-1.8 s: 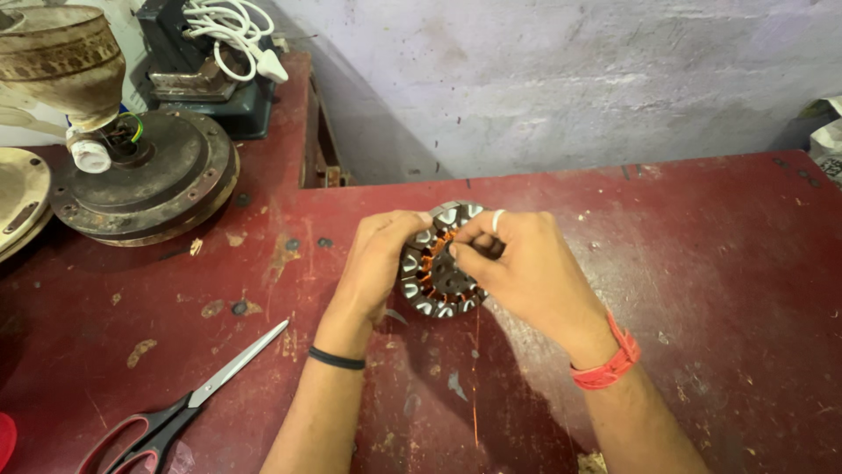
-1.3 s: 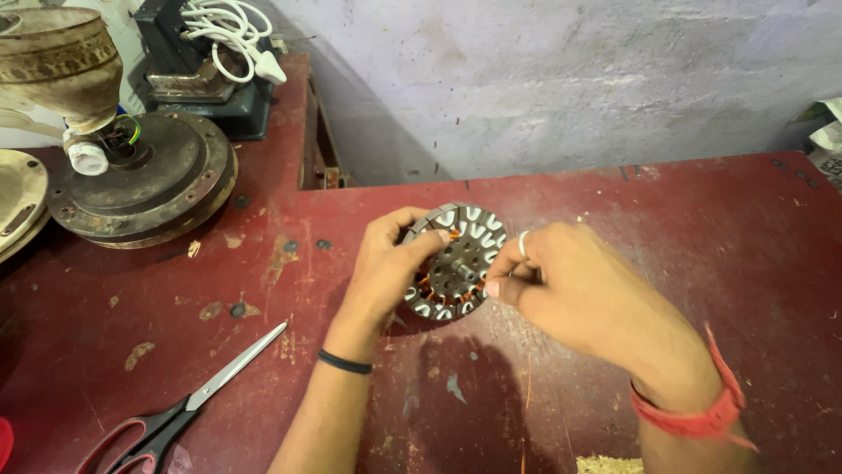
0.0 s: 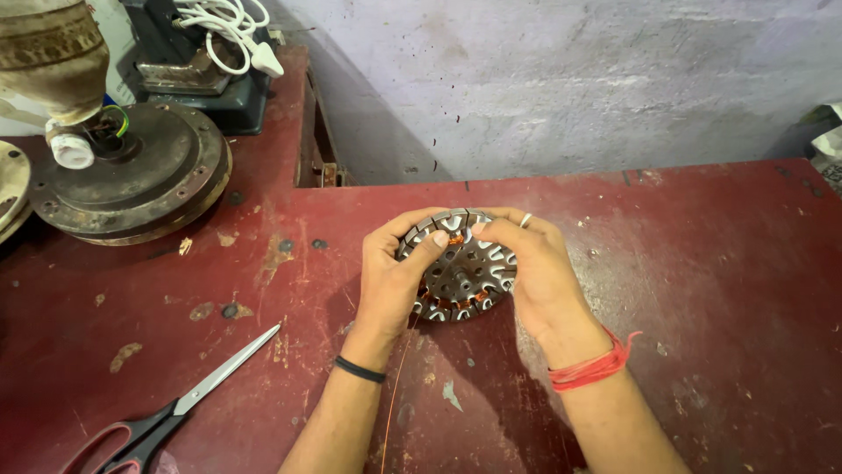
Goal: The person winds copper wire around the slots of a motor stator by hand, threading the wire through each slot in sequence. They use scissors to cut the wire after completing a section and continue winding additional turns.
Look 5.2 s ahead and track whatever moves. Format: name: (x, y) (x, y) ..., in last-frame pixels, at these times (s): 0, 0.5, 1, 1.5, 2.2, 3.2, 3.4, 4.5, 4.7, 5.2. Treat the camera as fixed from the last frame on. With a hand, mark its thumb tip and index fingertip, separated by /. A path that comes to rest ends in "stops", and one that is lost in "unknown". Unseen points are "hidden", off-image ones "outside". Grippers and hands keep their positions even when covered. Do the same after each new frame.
thin copper wire strand: (399, 362) (404, 364) (404, 374) (407, 358) (399, 362) (507, 310) (511, 327) (505, 331) stops
left hand: (445, 235)/(449, 214) (449, 240)/(451, 222) (447, 241)/(441, 213) (450, 240)/(440, 193) (431, 256)/(466, 230) (435, 248)/(456, 240) (438, 242)/(446, 212) (442, 243)/(460, 195) (433, 241)/(450, 202) (418, 228)/(437, 210)
right hand: (483, 231)/(473, 222) (472, 233)/(471, 225) (465, 253)/(479, 270) (421, 318)/(426, 334) (422, 306)/(425, 321) (501, 245)/(492, 253) (480, 223)/(474, 227) (478, 207)/(476, 200) (471, 213)/(470, 198) (464, 244)/(463, 236)

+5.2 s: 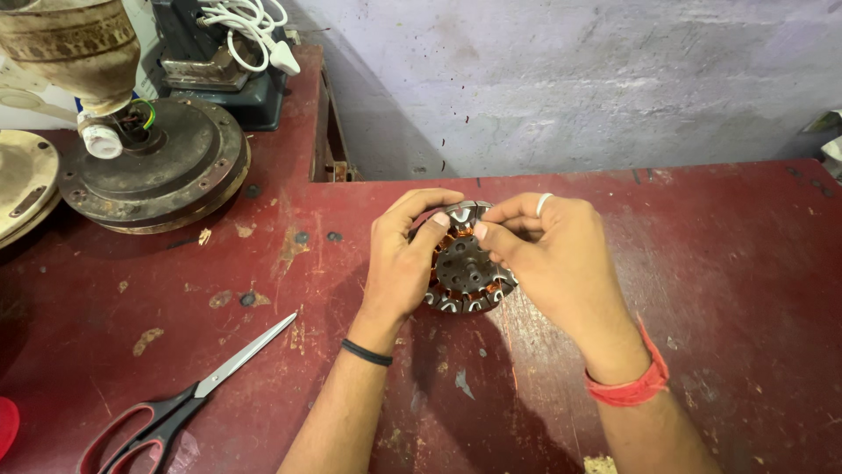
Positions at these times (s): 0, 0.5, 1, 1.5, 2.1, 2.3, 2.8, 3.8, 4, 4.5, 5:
thin copper wire strand: (518, 316) (511, 318) (504, 318) (504, 319) (515, 341) (440, 348) (396, 373) (604, 329) (564, 322) (547, 308) (537, 298)
left hand: (440, 217)/(457, 200) (428, 207)/(447, 207) (441, 213)/(449, 209) (446, 222)/(454, 213) (456, 233)/(462, 214) (463, 235)/(463, 206) (464, 230)/(461, 210) (460, 242)/(477, 239) (473, 230)/(476, 216) (465, 236)/(482, 188) (462, 212)/(470, 179)
right hand: (484, 232)/(483, 225) (481, 227)/(473, 220) (481, 219)/(477, 216) (488, 222)/(486, 218) (485, 290)/(478, 281) (446, 341)/(442, 346) (395, 369)/(400, 376) (548, 241)/(528, 238) (532, 194)/(523, 196) (547, 193)/(545, 198) (542, 199)/(537, 203)

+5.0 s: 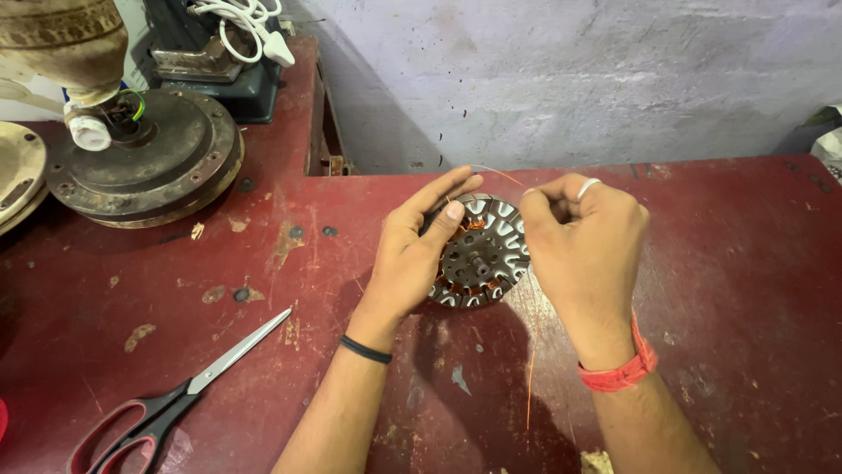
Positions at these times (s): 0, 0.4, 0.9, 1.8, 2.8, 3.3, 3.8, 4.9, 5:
thin copper wire strand: (534, 292) (541, 311) (549, 312) (524, 310) (523, 320) (553, 330) (437, 333) (477, 352) (479, 354)
left hand: (459, 206)/(467, 172) (466, 205)/(469, 187) (450, 205)/(462, 190) (474, 211)/(466, 192) (457, 204)/(469, 215) (456, 222)/(466, 218) (460, 233)/(458, 232) (455, 224)/(464, 219) (457, 227)/(464, 220)
right hand: (540, 191)/(534, 196) (524, 212)/(526, 217) (504, 233)/(492, 234) (492, 226)/(477, 236) (514, 206)/(515, 214) (495, 268)/(504, 292) (445, 312)/(452, 310) (479, 226)/(479, 208) (479, 226)/(479, 208)

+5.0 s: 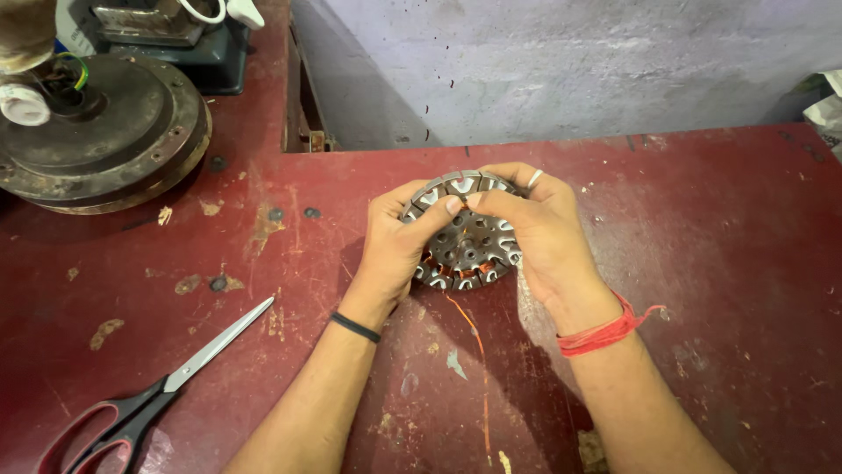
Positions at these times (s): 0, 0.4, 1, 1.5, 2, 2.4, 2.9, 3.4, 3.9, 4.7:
round slotted motor stator: (460, 230) (466, 231) (477, 228) (479, 228) (470, 226) (470, 232) (472, 233) (470, 228) (474, 225) (464, 214)
thin copper wire strand: (478, 336) (486, 339) (453, 361) (521, 301) (516, 299) (510, 302) (509, 309) (516, 304) (512, 292) (508, 264)
left hand: (454, 202)/(460, 194) (460, 197)/(460, 190) (454, 208)/(483, 199) (441, 226)/(468, 208) (446, 221)/(490, 175) (446, 211)/(474, 168) (444, 199)/(458, 167) (446, 200)/(456, 165) (442, 209)/(468, 167) (442, 210)/(456, 156)
right hand: (477, 200)/(476, 180) (484, 194)/(492, 165) (439, 320)/(434, 281) (506, 172)/(502, 159) (496, 170)/(495, 148) (491, 178)/(476, 149) (488, 186)/(478, 157) (503, 181)/(500, 161) (511, 171)/(511, 170) (500, 174)/(496, 165)

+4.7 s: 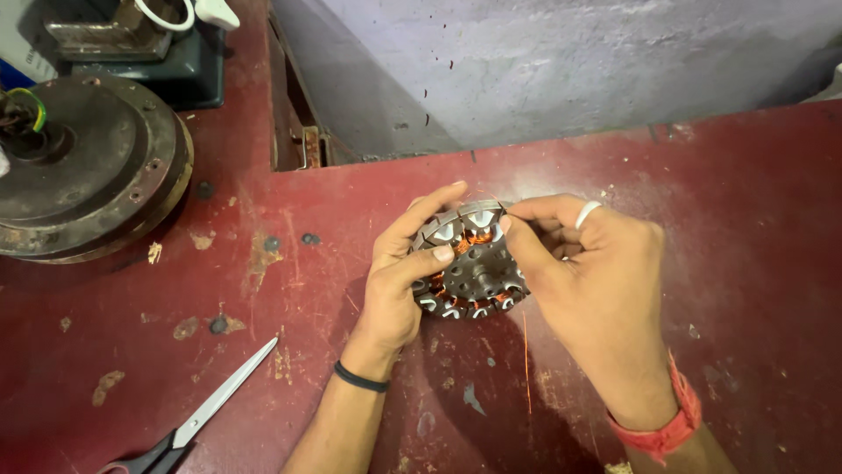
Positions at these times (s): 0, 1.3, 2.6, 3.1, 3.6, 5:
round slotted motor stator: (474, 259) (476, 199) (453, 312) (467, 351) (484, 397) (484, 401)
thin copper wire strand: (525, 323) (511, 431) outside outside outside outside
left hand: (449, 256)/(462, 191) (425, 167)/(442, 151) (437, 282)/(431, 245) (459, 324)/(451, 281) (470, 382)/(477, 328) (470, 377)/(468, 325)
right hand: (513, 220)/(508, 208) outside (452, 283)/(453, 243) (478, 320)/(476, 281) (508, 374)/(500, 322) (513, 429)/(465, 467)

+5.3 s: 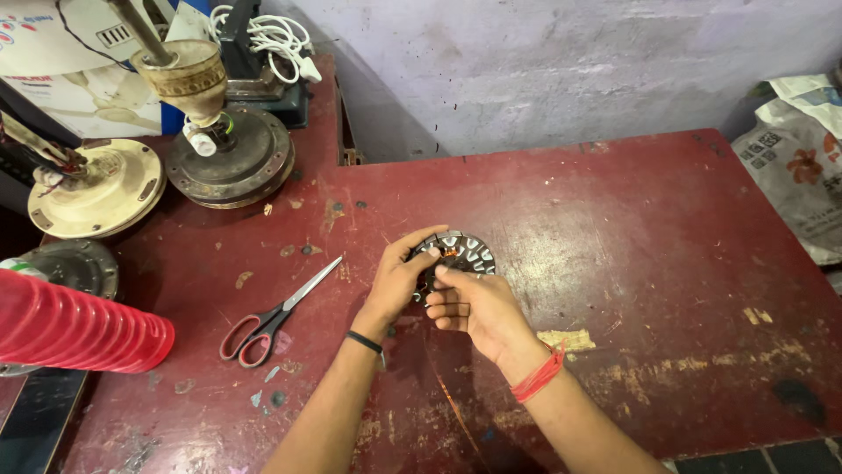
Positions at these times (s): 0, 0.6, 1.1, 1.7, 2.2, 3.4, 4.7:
thin copper wire strand: (438, 375) (463, 369) (496, 304) (493, 318) (488, 323) (468, 356) (466, 344)
left hand: (435, 252)/(446, 230) (443, 256)/(457, 243) (429, 258)/(438, 223) (438, 248)/(434, 230) (442, 254)/(449, 236) (438, 255)/(433, 220) (440, 257)/(433, 233)
right hand: (446, 270)/(438, 284) (460, 363)/(458, 371) (479, 217)/(475, 225) (467, 249)/(464, 252) (466, 264)/(464, 259) (475, 263)/(483, 236) (452, 253)/(459, 231)

